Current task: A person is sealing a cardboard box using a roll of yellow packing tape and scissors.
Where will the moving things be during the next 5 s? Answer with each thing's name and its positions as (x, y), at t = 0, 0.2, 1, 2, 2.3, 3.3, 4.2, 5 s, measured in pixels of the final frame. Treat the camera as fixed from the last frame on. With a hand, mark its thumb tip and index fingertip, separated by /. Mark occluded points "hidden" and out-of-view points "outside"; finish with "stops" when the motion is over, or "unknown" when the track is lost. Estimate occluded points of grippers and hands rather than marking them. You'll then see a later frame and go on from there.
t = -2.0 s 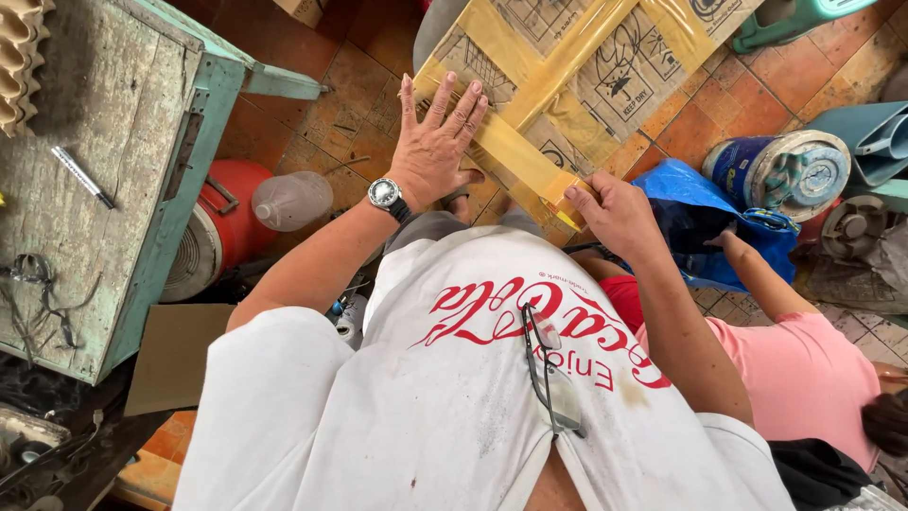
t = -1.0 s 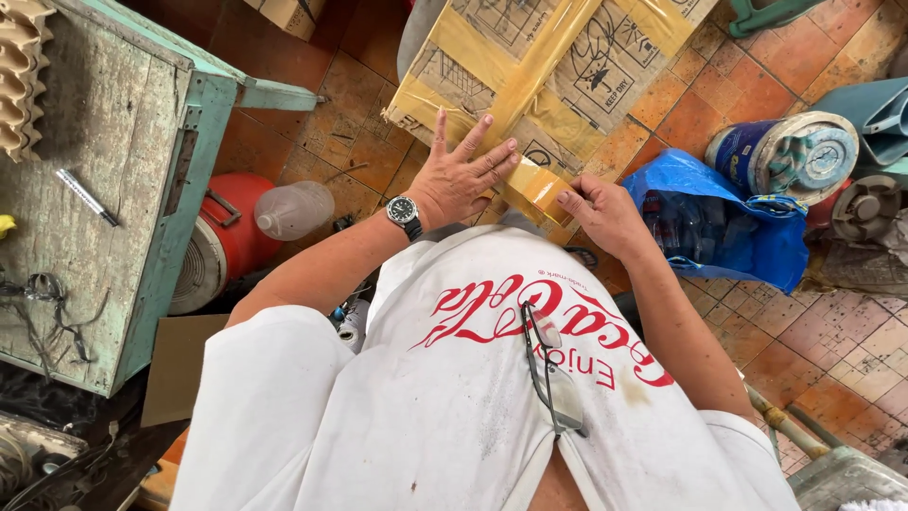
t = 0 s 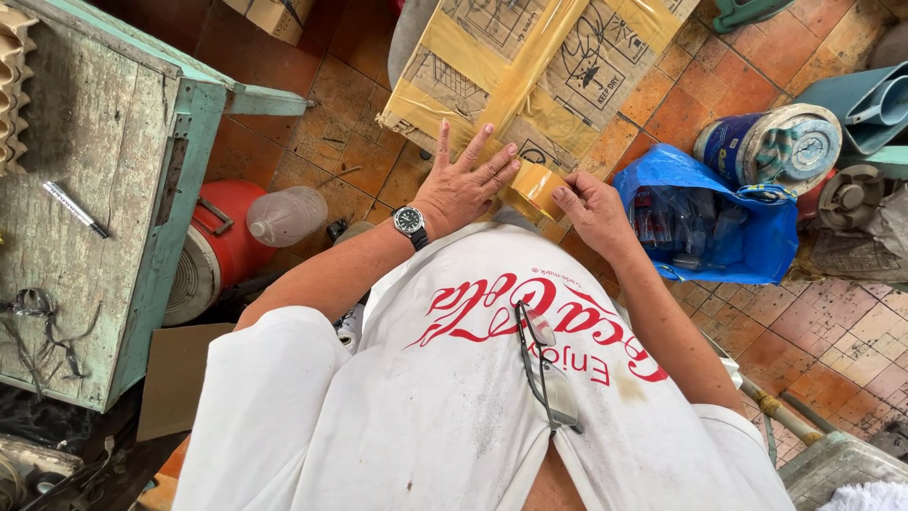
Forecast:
roll of yellow packing tape: (535, 192) (542, 190) (552, 183) (560, 175) (557, 179) (561, 175) (579, 178) (491, 135)
scissors with dark handles: hidden outside outside (595, 109) (599, 93) (553, 122) (566, 134) outside
left hand: (484, 200)/(520, 163) (484, 199)/(521, 162) (516, 201)/(523, 157) (581, 194)/(572, 210) (569, 199)/(555, 221) (573, 185)/(578, 207) (586, 190)/(584, 211) (463, 176)/(484, 186)
right hand: (553, 189)/(557, 194) (571, 172)/(570, 173) outside (645, 66)/(624, 62) (669, 63)/(639, 23) (605, 85)/(571, 69) (610, 92)/(581, 84) outside

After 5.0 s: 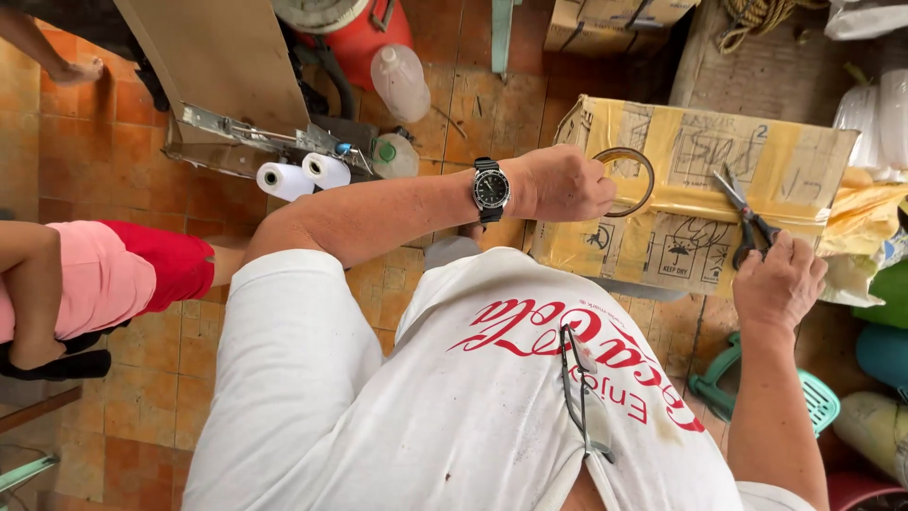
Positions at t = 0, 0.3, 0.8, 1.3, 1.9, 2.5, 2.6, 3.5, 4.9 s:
roll of yellow packing tape: (620, 182) (621, 175) (622, 227) (668, 258) (669, 257) (670, 257) (671, 258) (669, 262) (638, 247)
left hand: (583, 172)/(578, 194) (584, 165)/(579, 190) (588, 218)/(608, 239) (581, 264)/(609, 222) (573, 275)/(609, 241) (615, 185)/(625, 136) (622, 166)/(628, 114) (634, 104)/(635, 112) (626, 266)/(633, 225)
right hand: (755, 255)/(782, 237) (723, 244)/(731, 235) (644, 236)/(647, 223) (690, 271)/(686, 260) (693, 269)/(685, 255) (690, 268)/(684, 259) (690, 267)/(682, 259) (689, 272)/(683, 271) (619, 265)/(676, 242)

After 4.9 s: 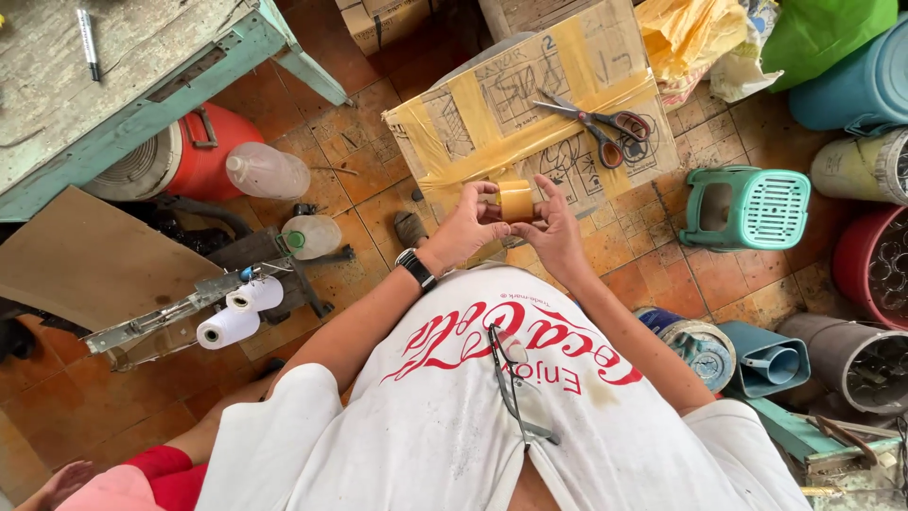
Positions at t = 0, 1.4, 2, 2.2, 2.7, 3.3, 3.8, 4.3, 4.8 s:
roll of yellow packing tape: (515, 200) (556, 209) (707, 130) (697, 119) (661, 220) (591, 290) (575, 339) (567, 343) (575, 329)
left hand: (511, 228)/(496, 187) (547, 231)/(549, 197) (478, 228)/(424, 189) (471, 222)/(416, 186) (426, 173)/(401, 124) (513, 179)/(524, 141) (478, 170)/(492, 130) (479, 121)/(475, 104) (480, 145)/(498, 135)
right hand: (509, 228)/(541, 176) (545, 234)/(548, 212) (693, 138)/(703, 132) (681, 127)/(719, 119) (637, 219)/(664, 219) (578, 284)/(587, 287) (563, 333)/(575, 337) (558, 336)/(570, 341) (565, 324)/(577, 325)

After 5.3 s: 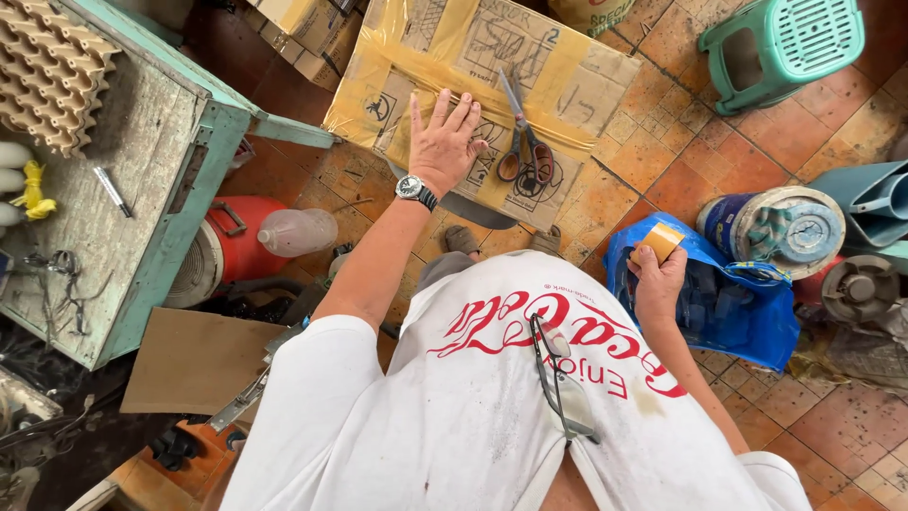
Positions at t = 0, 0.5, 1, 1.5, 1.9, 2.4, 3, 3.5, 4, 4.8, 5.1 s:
roll of yellow packing tape: (660, 244) (676, 242) (671, 245) (682, 254) (671, 232) (644, 227) (630, 222) (655, 227) (675, 223) (606, 161) (592, 153)
scissors with dark handles: (521, 124) (521, 124) (521, 124) (521, 124) (521, 124) (521, 124) (521, 124) (525, 132) (530, 153) (461, 197) (418, 230)
left hand: (488, 141)/(478, 105) (493, 147)/(474, 105) (506, 160)/(490, 117) (468, 135)/(457, 105) (508, 163)/(494, 129) (635, 250)/(643, 208) (619, 224)/(611, 223) (547, 209)/(553, 155) (518, 201)/(525, 193) (453, 224)/(466, 218) (409, 256)/(417, 246)
right hand: (645, 245)/(656, 242) (664, 245)/(674, 239) (660, 247)/(671, 241) (669, 257)/(680, 251) (652, 249)/(668, 236) (616, 255)/(632, 245) (610, 250)/(624, 239) (639, 247)/(650, 233) (665, 236)/(674, 225) (591, 144)/(606, 150) (583, 132)/(593, 144)

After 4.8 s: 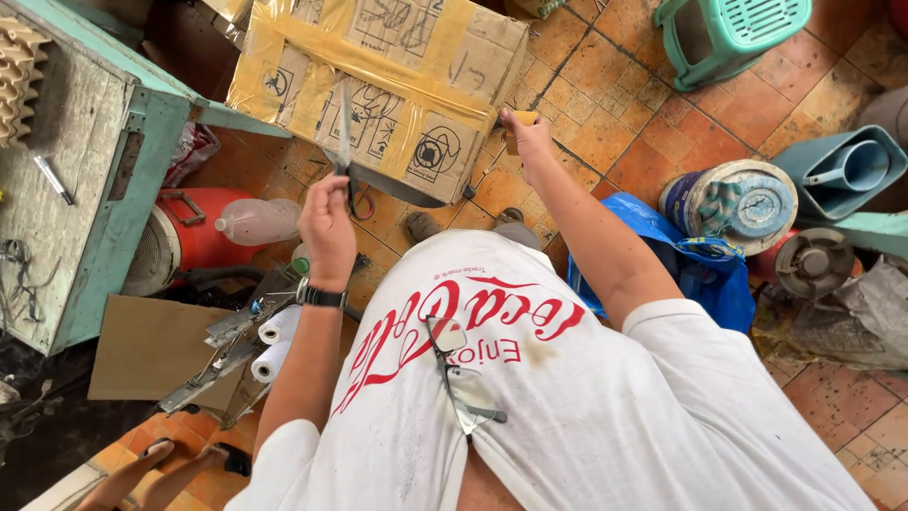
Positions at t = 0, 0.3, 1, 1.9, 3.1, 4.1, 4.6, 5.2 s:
roll of yellow packing tape: (521, 131) (507, 123) (515, 144) (516, 214) (502, 218) (521, 234) stops
scissors with dark handles: (343, 163) (310, 200) (290, 237) (88, 161) (73, 143) stops
left hand: (334, 190)/(346, 184) (300, 225)/(308, 215) (283, 256)/(286, 244) (79, 174)/(71, 163) (260, 104)/(247, 74) (365, 123)/(359, 80) (368, 72)/(369, 74) (399, 86)/(378, 54)
right hand: (501, 113)/(522, 121) (493, 101)/(509, 115) (505, 122)/(522, 127) (529, 210)/(538, 209) (506, 206)/(523, 210) (531, 228)/(539, 228) (520, 227)/(529, 226) (520, 225)/(529, 226)

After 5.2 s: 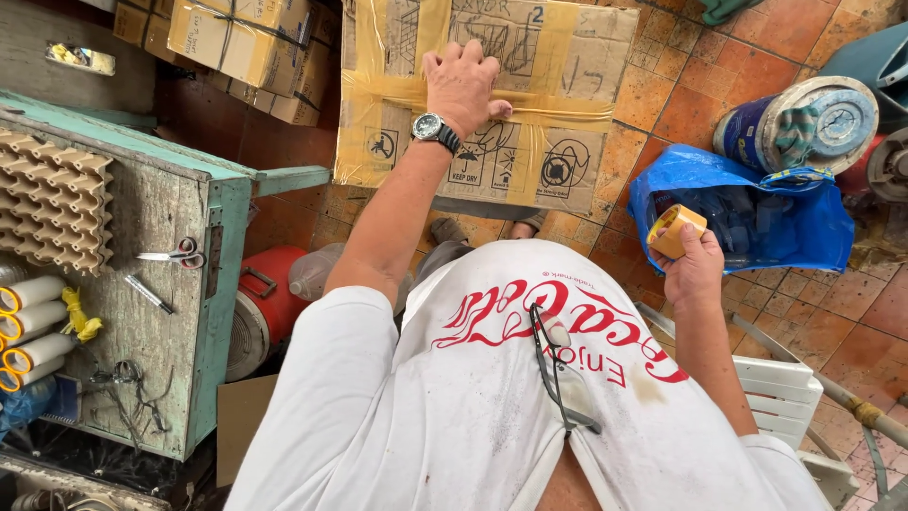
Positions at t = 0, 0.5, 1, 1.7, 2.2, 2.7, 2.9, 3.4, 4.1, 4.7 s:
roll of yellow packing tape: (677, 231) (682, 238) (691, 249) (700, 233) (696, 228) (691, 225) (691, 219) (639, 258) (584, 267) (583, 260)
left hand: (514, 113)/(487, 85) (480, 110)/(477, 88) (455, 106)/(447, 72) (512, 131)/(507, 81) (527, 131)/(518, 77) (557, 122)/(528, 75) (534, 114)/(527, 82) (462, 144)/(453, 102) (399, 140)/(393, 111) (376, 124)/(326, 75)
right hand: (688, 221)/(687, 218) (693, 228)/(695, 223) (704, 240)/(706, 236) (712, 222)/(711, 219) (704, 218)/(705, 213) (700, 218)/(697, 210) (699, 213)/(699, 206) (651, 250)/(652, 251) (593, 265)/(601, 258) (592, 256)/(599, 252)

